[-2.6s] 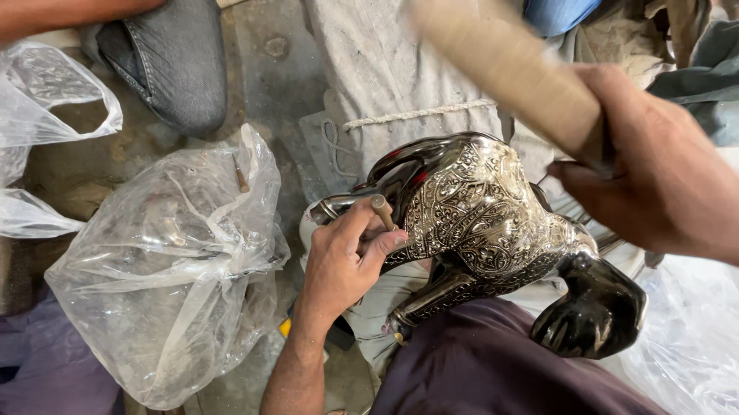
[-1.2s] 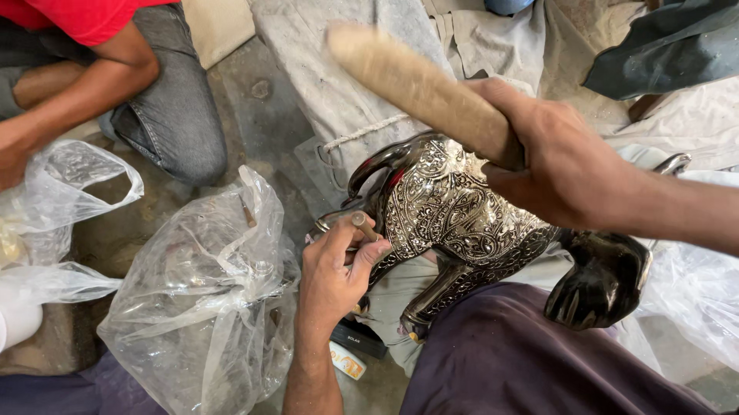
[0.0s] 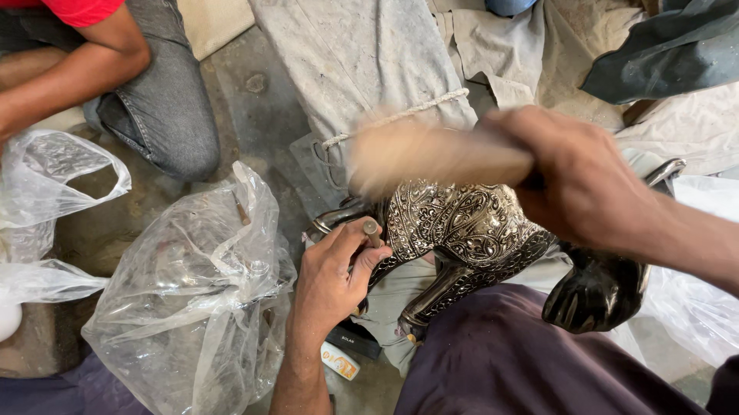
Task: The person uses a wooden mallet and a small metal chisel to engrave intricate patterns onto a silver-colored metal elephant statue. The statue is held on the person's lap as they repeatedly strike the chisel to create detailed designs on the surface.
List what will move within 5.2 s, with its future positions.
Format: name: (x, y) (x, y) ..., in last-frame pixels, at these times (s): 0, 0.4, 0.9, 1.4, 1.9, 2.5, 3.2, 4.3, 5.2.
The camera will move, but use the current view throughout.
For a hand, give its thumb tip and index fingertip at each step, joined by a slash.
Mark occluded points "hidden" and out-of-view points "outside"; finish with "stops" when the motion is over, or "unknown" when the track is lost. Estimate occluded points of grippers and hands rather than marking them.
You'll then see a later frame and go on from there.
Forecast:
flat wooden mallet: (473, 157) (483, 164) (507, 187) (504, 185) (501, 152) (493, 170) (513, 208) (512, 224) (483, 205)
small metal chisel: (373, 234) (378, 231) (376, 235) (375, 238) (374, 242) (374, 245) (376, 252) (321, 315) (328, 296)
left hand: (388, 245)/(375, 224) (388, 247)/(379, 225) (388, 254)/(378, 232) (387, 255)/(376, 236) (382, 255)/(374, 232) (386, 256)/(376, 233) (384, 259)/(375, 239) (347, 305)/(319, 304) (344, 285)/(324, 286)
right hand: (517, 162)/(481, 146) (519, 176)/(489, 150) (518, 175)/(491, 142) (521, 174)/(496, 143) (527, 184)/(503, 140) (531, 181)/(507, 158) (528, 221)/(505, 176) (548, 247)/(537, 202) (523, 239)/(520, 177)

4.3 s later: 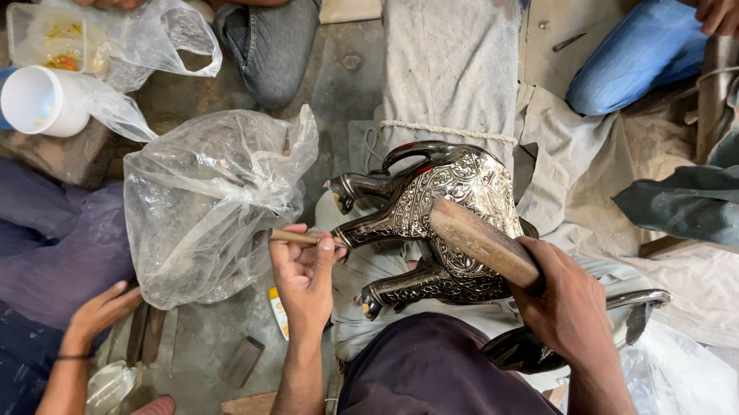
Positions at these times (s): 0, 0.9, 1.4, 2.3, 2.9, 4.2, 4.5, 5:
flat wooden mallet: (494, 249) (478, 214) (282, 213) (368, 189) (363, 195) (368, 197) (335, 208) (325, 211)
left hand: (328, 241)/(306, 230) (333, 228)/(316, 223) (354, 228)/(347, 244) (345, 239)/(338, 236) (359, 232)/(349, 247) (358, 237)/(344, 236) (361, 240)/(358, 236) (352, 235)/(345, 234)
right hand: (514, 282)/(522, 239) (497, 256)/(519, 202) (327, 207)/(294, 163) (329, 200)/(319, 169) (331, 200)/(329, 173) (340, 209)/(321, 178) (339, 206)/(323, 174) (331, 205)/(317, 173)

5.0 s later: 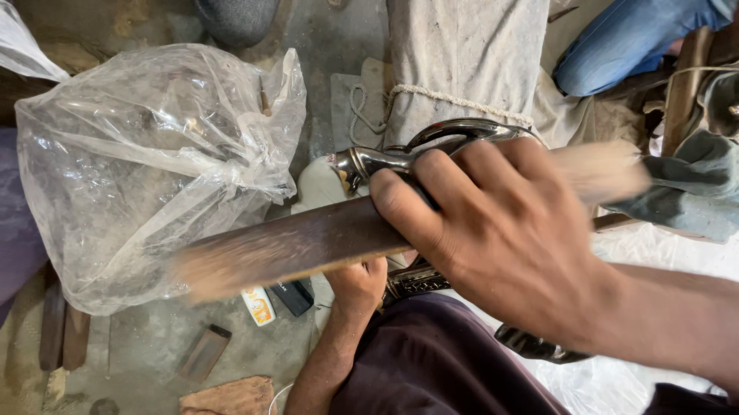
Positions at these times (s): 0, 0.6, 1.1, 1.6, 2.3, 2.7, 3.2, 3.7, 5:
flat wooden mallet: (410, 221) (379, 239) (466, 220) (398, 231) (482, 205) (486, 215) (525, 247) (552, 221) (599, 227)
small metal chisel: hidden hidden hidden hidden hidden hidden hidden (428, 194) (439, 177)
left hand: (377, 231)/(369, 230) (393, 234)/(364, 225) (397, 229)/(382, 220) (389, 224)/(367, 214) (376, 228)/(356, 224) (380, 231)/(365, 226) (370, 236)/(357, 240) (440, 212)/(437, 182) (453, 199)/(449, 170)
right hand: (410, 212)/(406, 173) (422, 220)/(413, 187) (421, 213)/(411, 177) (404, 212)/(409, 192) (407, 204)/(419, 190) (391, 204)/(403, 191) (500, 236)/(500, 197) (574, 252)/(603, 232) (590, 271)/(637, 224)

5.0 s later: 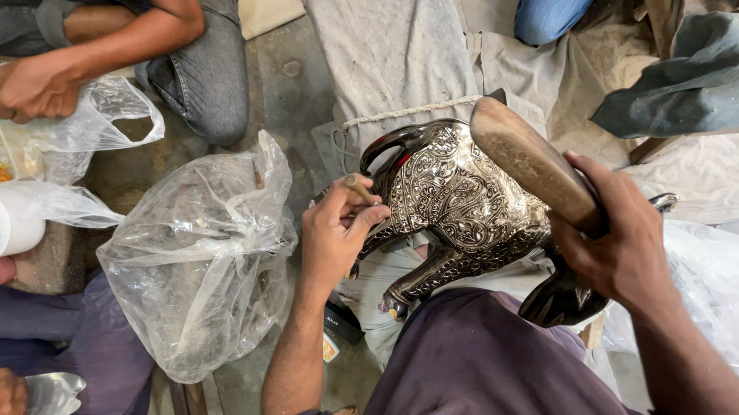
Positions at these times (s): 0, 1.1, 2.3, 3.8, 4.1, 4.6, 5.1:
flat wooden mallet: (543, 171) (528, 140) (545, 178) (397, 169) (475, 167) (472, 171) (500, 176)
small metal chisel: (363, 193) (380, 190) (365, 219) (344, 230) (354, 231) (355, 229) hidden
left hand: (384, 205)/(370, 182) (398, 205)/(378, 192) (376, 230)/(366, 207) (363, 229)/(346, 226) (367, 232)/(352, 232) (369, 232)/(357, 229) (370, 231)/(355, 224)
right hand: (558, 216)/(574, 154) (529, 152)/(504, 102) (553, 184)/(552, 148) (455, 171)/(436, 143) (468, 179)/(450, 143) (471, 181)/(455, 149) (476, 183)/(461, 150)

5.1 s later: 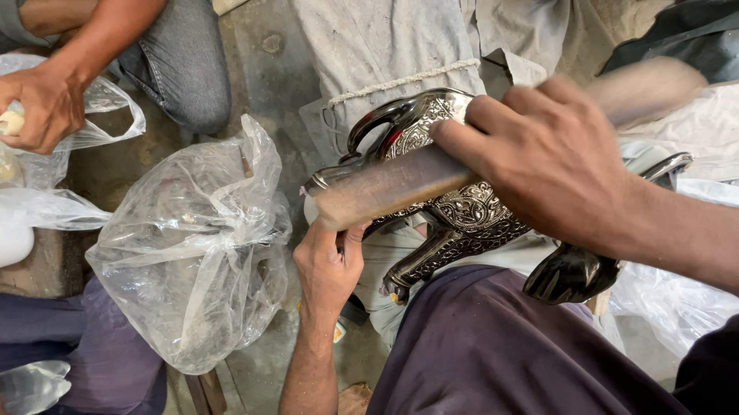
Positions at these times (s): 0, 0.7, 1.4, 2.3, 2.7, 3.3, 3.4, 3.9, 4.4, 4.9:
flat wooden mallet: (502, 148) (497, 161) (467, 182) (474, 208) (519, 185) (482, 191) (517, 191) (556, 221) (542, 205) (528, 195)
small metal chisel: hidden hidden hidden (360, 218) hidden hidden hidden (342, 234) (362, 221) (343, 231)
left hand: (365, 217)/(350, 210) (369, 220)/(353, 212) (356, 226)/(352, 207) (367, 226)/(357, 210) (369, 226)/(362, 212) (371, 229)/(364, 212) (370, 226)/(365, 209) (359, 233)/(353, 228) (381, 221)/(366, 208) (375, 223)/(354, 214)
right hand: (476, 157)/(456, 123) (491, 161)/(471, 137) (494, 170)/(489, 137) (476, 192)/(488, 149) (515, 180)/(499, 154) (498, 194)/(493, 172) (505, 196)/(496, 166) (551, 233)/(539, 193) (557, 228)/(551, 178) (551, 205)/(546, 157)

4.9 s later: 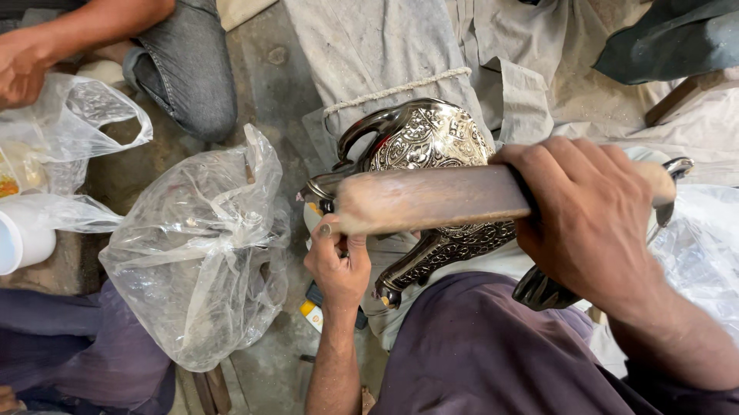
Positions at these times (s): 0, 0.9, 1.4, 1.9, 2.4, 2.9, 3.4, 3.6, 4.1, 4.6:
flat wooden mallet: (497, 194) (407, 206) (413, 208) (409, 205) (425, 199) (423, 212) (410, 219) (410, 231) (429, 218) (556, 148)
small metal chisel: (330, 231) hidden hidden hidden hidden hidden hidden hidden hidden (365, 209)
left hand: (362, 223)/(341, 213) (361, 238)/(358, 221) (362, 230)/(357, 224) (359, 237)/(358, 224) (368, 233)/(365, 222) (381, 241)/(365, 220) (369, 235)/(363, 225) (365, 230)/(359, 221) (365, 229)/(358, 222) (380, 210)/(368, 196)
right hand: (521, 203)/(510, 156) (469, 185)/(450, 153) (462, 177)/(447, 156) (466, 181)/(455, 158) (469, 192)/(458, 157) (476, 198)/(454, 158) (466, 192)/(449, 169) (448, 206)/(440, 163) (464, 191)/(445, 163) (557, 141)/(554, 122)

